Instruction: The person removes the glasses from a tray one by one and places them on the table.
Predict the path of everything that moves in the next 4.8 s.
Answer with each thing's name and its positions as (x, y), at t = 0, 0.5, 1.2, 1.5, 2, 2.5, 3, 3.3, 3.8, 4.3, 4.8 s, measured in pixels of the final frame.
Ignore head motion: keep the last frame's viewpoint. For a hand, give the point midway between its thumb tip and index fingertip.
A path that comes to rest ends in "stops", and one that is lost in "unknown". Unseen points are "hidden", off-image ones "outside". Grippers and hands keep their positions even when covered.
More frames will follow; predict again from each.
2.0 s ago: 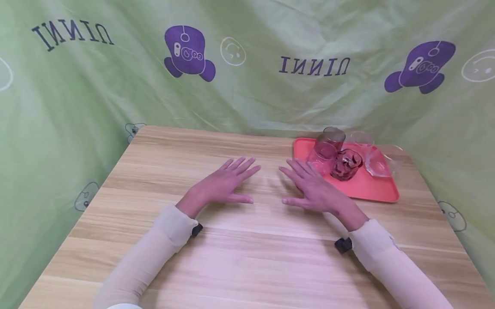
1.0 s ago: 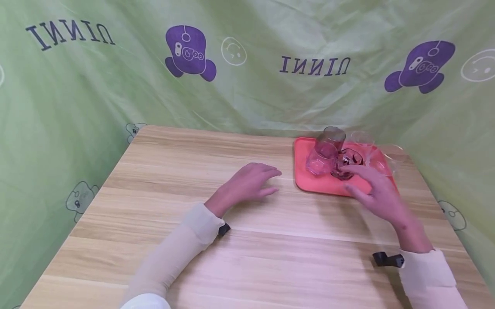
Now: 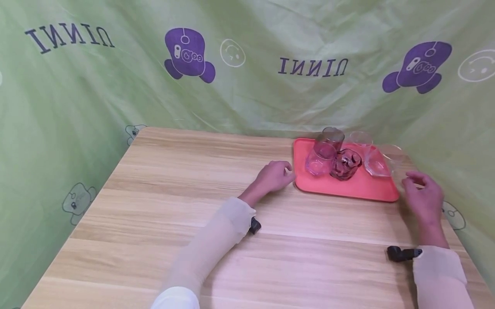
coral plastic tray: (345, 170) (345, 170) (345, 170) (344, 170) (342, 169) (334, 169) (320, 168) (310, 167) (294, 165) (283, 162) (280, 162)
pale purple glass: (321, 160) (321, 160) (321, 160) (320, 159) (319, 160) (311, 160) (296, 160) (286, 159) (270, 156) (258, 154) (255, 153)
dark twisted glass: (346, 164) (346, 164) (346, 164) (345, 164) (344, 164) (336, 164) (321, 164) (311, 163) (295, 160) (283, 158) (279, 157)
smoky gray round glass: (329, 143) (329, 143) (329, 143) (329, 142) (327, 142) (320, 143) (305, 142) (296, 141) (281, 139) (270, 137) (266, 136)
narrow clear glass: (359, 146) (359, 146) (359, 146) (358, 146) (356, 145) (347, 145) (332, 145) (322, 145) (306, 142) (294, 141) (292, 140)
wide clear glass: (383, 161) (383, 161) (383, 161) (382, 160) (380, 161) (372, 160) (357, 158) (347, 157) (330, 155) (318, 152) (315, 151)
left hand: (294, 173) (295, 168) (300, 172) (300, 175) (298, 176) (289, 177) (274, 178) (265, 176) (250, 169) (237, 166) (233, 165)
right hand: (407, 177) (403, 180) (400, 182) (400, 182) (398, 184) (388, 183) (373, 181) (362, 180) (345, 177) (332, 174) (328, 174)

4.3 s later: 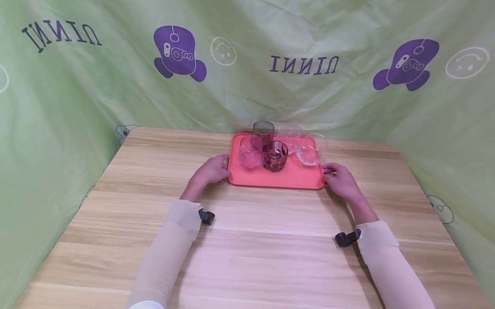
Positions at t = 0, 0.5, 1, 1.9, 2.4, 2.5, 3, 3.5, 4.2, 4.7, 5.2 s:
pale purple glass: (251, 153) (247, 152) (247, 152) (247, 152) (247, 151) (247, 151) (247, 151) (247, 151) (235, 144) (212, 140) (187, 135)
left hand: (230, 165) (226, 164) (231, 161) (248, 148) (248, 147) (248, 147) (248, 147) (248, 147) (235, 139) (210, 134) (183, 128)
right hand: (325, 172) (320, 172) (320, 171) (313, 174) stops

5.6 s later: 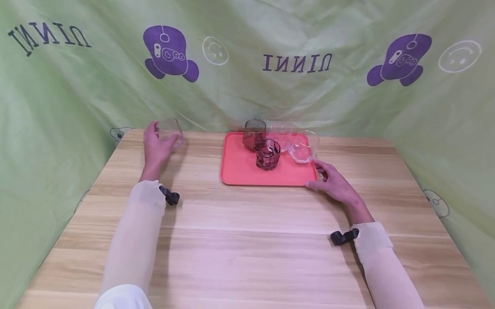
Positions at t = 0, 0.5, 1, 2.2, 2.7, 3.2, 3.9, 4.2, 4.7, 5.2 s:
pale purple glass: (169, 134) (160, 135) (158, 135) hidden (157, 136) stops
left hand: (165, 126) (153, 127) (152, 128) (171, 117) (237, 137) (257, 147) (263, 152) (264, 153) stops

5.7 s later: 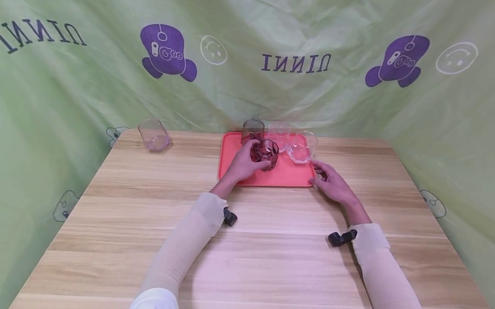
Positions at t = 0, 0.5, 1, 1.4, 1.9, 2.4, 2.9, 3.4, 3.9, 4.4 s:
dark twisted glass: (266, 154) (266, 156) (260, 156) (246, 154) (222, 149) (207, 146) (197, 140) (193, 140) stops
left hand: (265, 152) (265, 153) (259, 152) (245, 152) (220, 145) (204, 142) (194, 136) (190, 136) stops

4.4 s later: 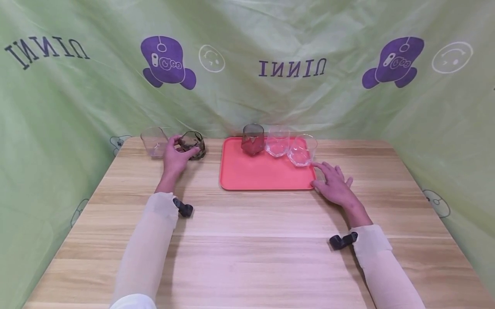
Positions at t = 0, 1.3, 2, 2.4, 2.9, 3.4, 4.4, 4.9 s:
left hand: (189, 142) (187, 139) (218, 130) (233, 135) (246, 136) (252, 135) stops

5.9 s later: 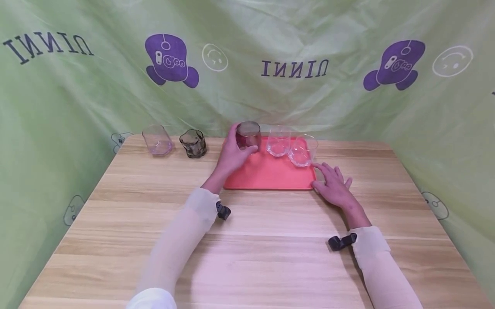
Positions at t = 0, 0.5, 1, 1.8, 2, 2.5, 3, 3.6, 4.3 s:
smoky gray round glass: (248, 137) (232, 146) (206, 147) (170, 152) (162, 155) (151, 158) (145, 161) (139, 160) (137, 161)
left hand: (248, 133) (232, 143) (206, 146) (166, 150) (159, 153) (148, 156) (141, 158) (133, 156) (130, 157)

